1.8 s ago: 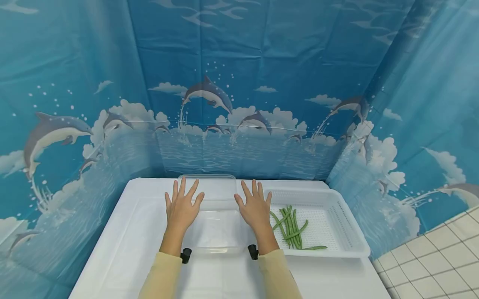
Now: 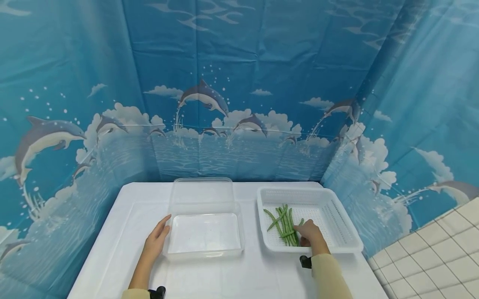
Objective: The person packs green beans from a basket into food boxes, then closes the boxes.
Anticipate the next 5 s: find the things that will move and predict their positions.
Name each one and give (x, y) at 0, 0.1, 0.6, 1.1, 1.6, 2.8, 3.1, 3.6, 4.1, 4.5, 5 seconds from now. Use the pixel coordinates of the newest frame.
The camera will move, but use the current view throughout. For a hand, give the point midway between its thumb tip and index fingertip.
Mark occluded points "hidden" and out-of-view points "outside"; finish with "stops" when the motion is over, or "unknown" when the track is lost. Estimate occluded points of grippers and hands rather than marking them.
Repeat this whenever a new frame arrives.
curved green bean: (294, 231) (294, 230) (299, 224) (285, 207) (226, 212) (210, 237) stops
right hand: (309, 227) (307, 226) (307, 228) (292, 203) (231, 206) (228, 216) (260, 198) (299, 209) (302, 220) stops

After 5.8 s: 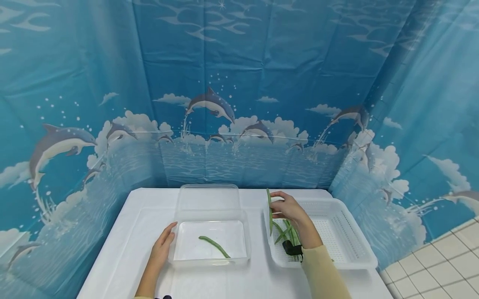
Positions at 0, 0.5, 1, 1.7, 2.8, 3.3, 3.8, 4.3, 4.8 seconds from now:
green bean: (270, 212) (228, 223) (219, 237) (224, 239) stops
green bean: (285, 233) (285, 233) (285, 233) (285, 233) (285, 233) (286, 231) (293, 228) (277, 211) (239, 212)
right hand: (276, 200) (232, 213) (222, 232) (232, 219) (300, 221) (300, 226) (301, 224) (281, 206) (242, 205)

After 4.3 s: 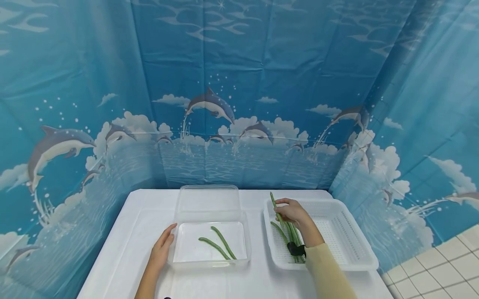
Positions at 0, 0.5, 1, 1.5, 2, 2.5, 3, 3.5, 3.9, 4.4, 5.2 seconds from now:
green bean: (278, 212) (240, 213) (218, 230) (217, 239) (218, 244) stops
green bean: (299, 238) (299, 238) (299, 238) (299, 238) (299, 238) (299, 238) (299, 238) (299, 238) (298, 239) (298, 238) (277, 221)
right hand: (281, 207) (242, 207) (220, 224) (220, 238) (224, 237) (255, 212) (302, 214) (307, 227) (305, 233) (303, 228) (281, 213)

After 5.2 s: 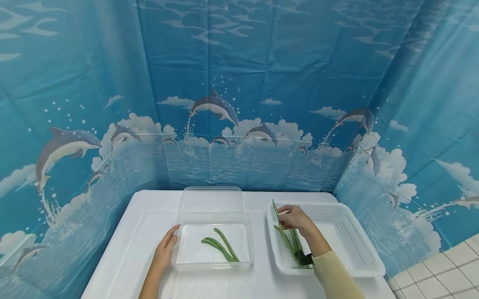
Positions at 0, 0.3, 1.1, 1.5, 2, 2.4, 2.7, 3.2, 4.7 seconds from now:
green bean: (281, 223) (261, 222) (228, 235) (224, 240) stops
right hand: (285, 216) (265, 215) (233, 230) (228, 237) (230, 242) (234, 231) (258, 219) (316, 225) (300, 237)

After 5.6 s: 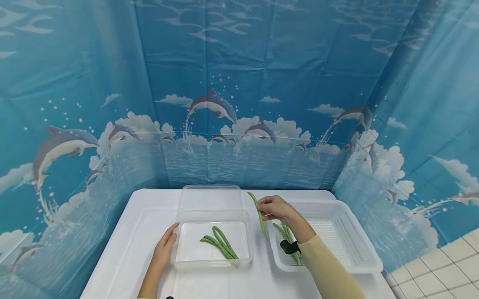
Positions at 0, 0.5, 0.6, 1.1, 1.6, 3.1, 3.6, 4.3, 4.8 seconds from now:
green bean: (260, 213) (231, 225) (228, 227) (221, 238) stops
right hand: (264, 206) (234, 217) (231, 220) (225, 235) (226, 238) (301, 221) (319, 246) (323, 264) (325, 262)

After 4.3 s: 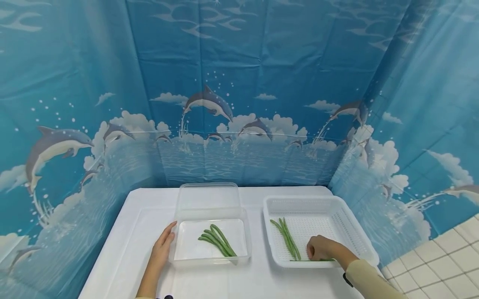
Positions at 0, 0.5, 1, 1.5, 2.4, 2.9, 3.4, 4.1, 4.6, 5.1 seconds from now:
long green bean: (313, 261) (312, 257) (299, 235) (277, 226) (223, 232) (222, 239) stops
right hand: (320, 259) (322, 257) (306, 235) (282, 220) (228, 230) (227, 238) (227, 243) (263, 216) (298, 224) (297, 230)

